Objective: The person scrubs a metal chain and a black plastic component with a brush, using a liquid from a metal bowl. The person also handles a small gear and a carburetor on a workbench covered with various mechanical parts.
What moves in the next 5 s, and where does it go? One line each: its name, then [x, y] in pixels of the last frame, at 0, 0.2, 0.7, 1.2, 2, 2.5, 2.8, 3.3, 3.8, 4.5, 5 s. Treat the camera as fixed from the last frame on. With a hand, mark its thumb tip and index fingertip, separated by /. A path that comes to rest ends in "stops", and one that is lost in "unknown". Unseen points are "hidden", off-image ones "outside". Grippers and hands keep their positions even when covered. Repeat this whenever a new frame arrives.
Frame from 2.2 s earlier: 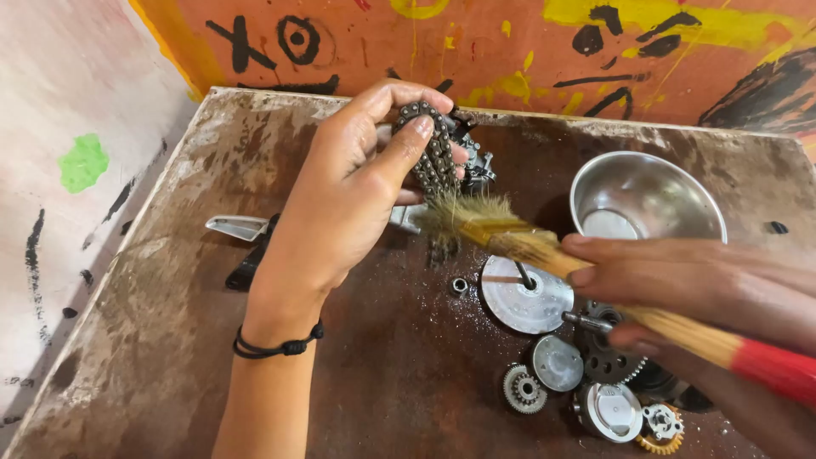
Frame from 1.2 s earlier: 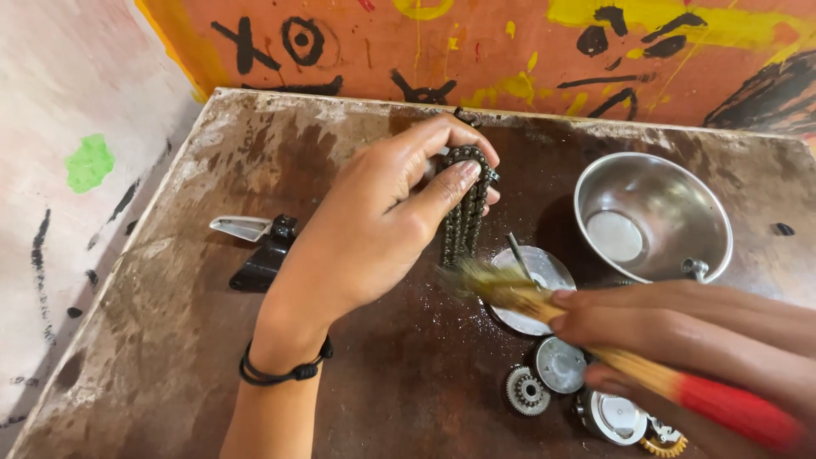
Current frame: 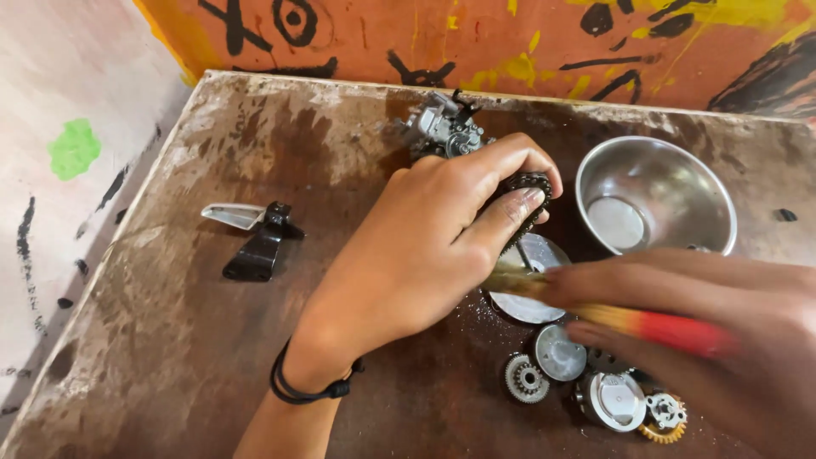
metal roller chain: [529, 214] [506, 223] [511, 218] [509, 218] [535, 201] [526, 195] [531, 210] [535, 200] [510, 186] [502, 127] [526, 161]
red-tipped wooden paintbrush: [599, 312] [616, 338] [604, 307] [624, 322] [631, 306] [636, 296] [589, 273] [653, 289] [614, 273] [521, 236] [698, 202]
left hand: [533, 196]/[550, 183] [518, 182]/[532, 166] [522, 182]/[537, 167] [519, 181]/[536, 163] [533, 182]/[546, 164] [530, 179]/[546, 160] [536, 182]/[550, 166] [539, 166]/[558, 146] [523, 142]/[537, 125] [479, 69]/[509, 43] [439, 118]/[464, 86]
right hand: [587, 346]/[551, 296] [588, 356]/[562, 302] [642, 372]/[614, 309] [636, 344]/[606, 293] unknown

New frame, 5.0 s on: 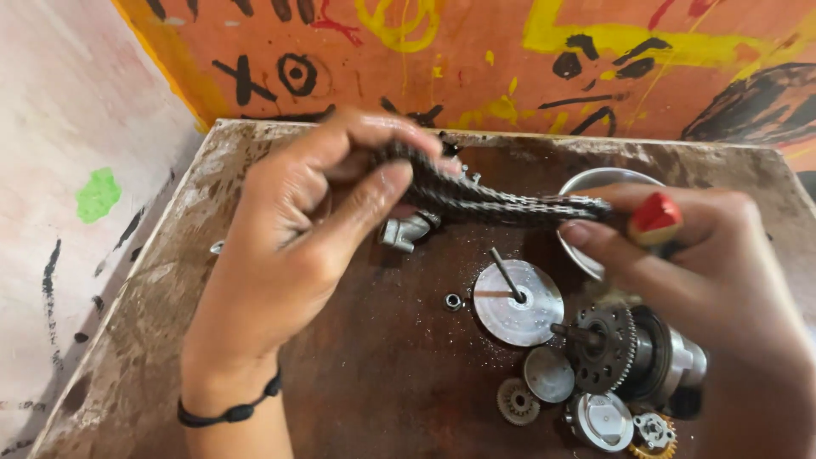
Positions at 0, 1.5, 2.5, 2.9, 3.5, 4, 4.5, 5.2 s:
metal roller chain: [491, 201] [526, 261] [517, 260] [518, 268] [513, 269] [495, 265] [490, 270] [429, 243]
red-tipped wooden paintbrush: [653, 229] [635, 241] [651, 226] [635, 229] [627, 231] [600, 226] [584, 222] [616, 286]
left hand: [405, 175]/[425, 148] [546, 260]/[535, 247] [527, 241]/[527, 213] [530, 249]/[533, 217] [517, 252]/[520, 225] [501, 238]/[498, 218] [499, 238]/[492, 222] [442, 220]/[431, 201]
right hand: [579, 239]/[579, 238] [561, 274]/[570, 245] [565, 237]/[592, 232] [555, 246]/[565, 230] [551, 247]/[557, 239] [533, 232]/[533, 223] [517, 228]/[526, 220] [633, 330]/[604, 280]

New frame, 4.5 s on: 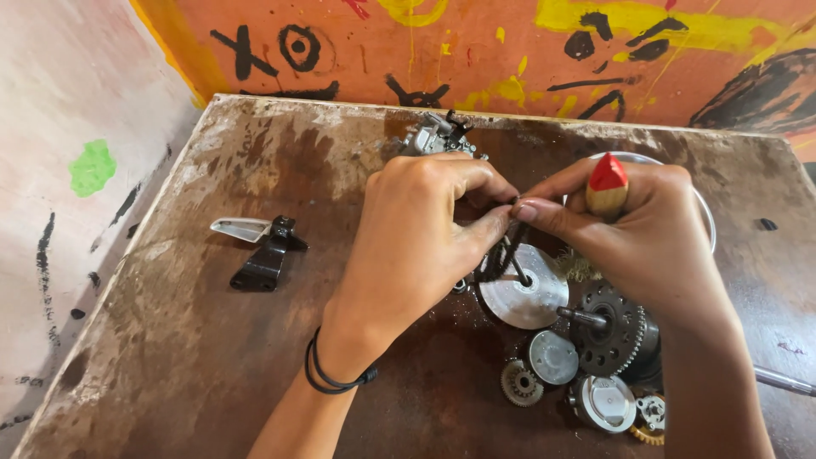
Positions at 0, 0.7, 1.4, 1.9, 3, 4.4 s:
metal roller chain: [504, 249] [445, 218] [476, 201] [486, 201] [466, 244] [491, 171]
red-tipped wooden paintbrush: [603, 201] [626, 269] [578, 319] [550, 289] [659, 208] [621, 294]
left hand: [517, 215]/[510, 198] [458, 194]/[448, 173] [472, 205]/[462, 187] [474, 212]/[464, 191] [482, 208]/[474, 188] [491, 180]/[472, 169]
right hand: [532, 206]/[541, 198] [642, 314]/[614, 263] [572, 375]/[548, 309] [542, 309]/[525, 274] [668, 192]/[669, 191] [713, 336]/[687, 299]

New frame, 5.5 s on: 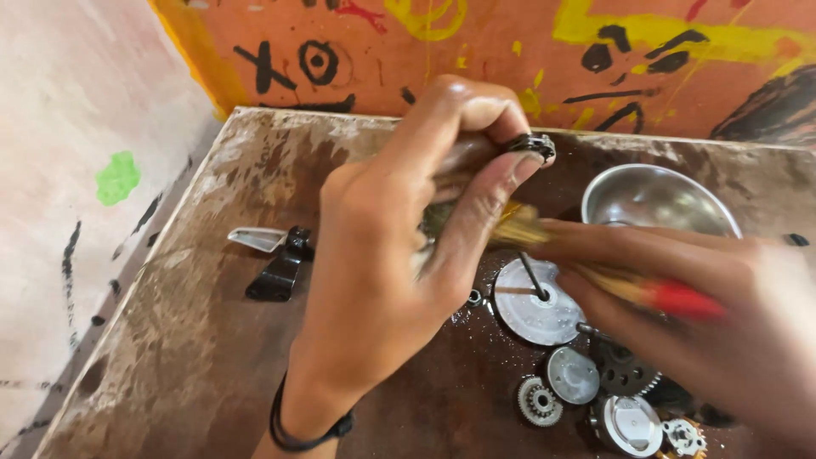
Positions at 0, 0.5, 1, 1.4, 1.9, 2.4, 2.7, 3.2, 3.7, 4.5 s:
metal roller chain: [533, 148] [532, 278] [560, 262] [532, 280] [588, 256] [587, 261] [594, 261] [582, 287] [603, 261] [582, 252]
red-tipped wooden paintbrush: [580, 261] [674, 202] [753, 153] [723, 199] [680, 203] [614, 216] [634, 201] [574, 272] [548, 221] [702, 143]
left hand: [522, 160]/[506, 136] [542, 219]/[540, 171] [576, 227]/[561, 196] [567, 231]/[553, 206] [588, 243]/[599, 196] [592, 247]/[603, 196] [600, 243]/[620, 196] [605, 246]/[603, 220] [586, 242]/[588, 210] [567, 251]/[551, 153]

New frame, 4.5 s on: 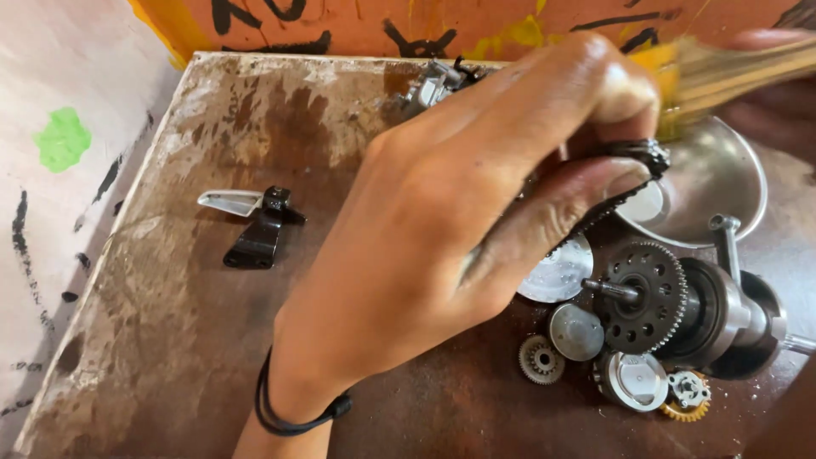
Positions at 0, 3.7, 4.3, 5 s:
metal roller chain: [625, 191] outside [701, 294] [652, 373]
red-tipped wooden paintbrush: [727, 70] hidden outside [786, 409]
left hand: [600, 191]/[588, 46] outside [651, 189]/[706, 183] [635, 223]/[675, 220]

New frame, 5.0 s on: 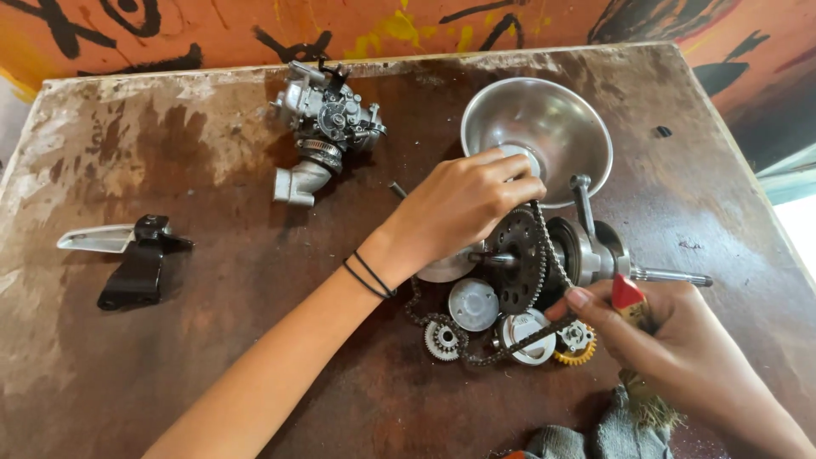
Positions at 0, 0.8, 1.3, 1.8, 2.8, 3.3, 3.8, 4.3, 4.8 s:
metal roller chain: [535, 325] [487, 350] [420, 333] [389, 336] [381, 327] [381, 326] [389, 330] [389, 328] [407, 360]
red-tipped wooden paintbrush: [635, 331] [581, 329] [536, 363] hidden hidden hidden [479, 384] [430, 355] [578, 365]
left hand: [504, 194]/[534, 186] [496, 206]/[513, 195] [409, 272]/[426, 240] [327, 308]/[333, 289] [377, 374]/[385, 345] [380, 367]/[394, 331] [377, 376]/[396, 330] [375, 378]/[394, 330] [391, 356]/[392, 337]
right hand: [573, 302]/[564, 320] [531, 314]/[530, 327] [527, 437]/[491, 377] unknown

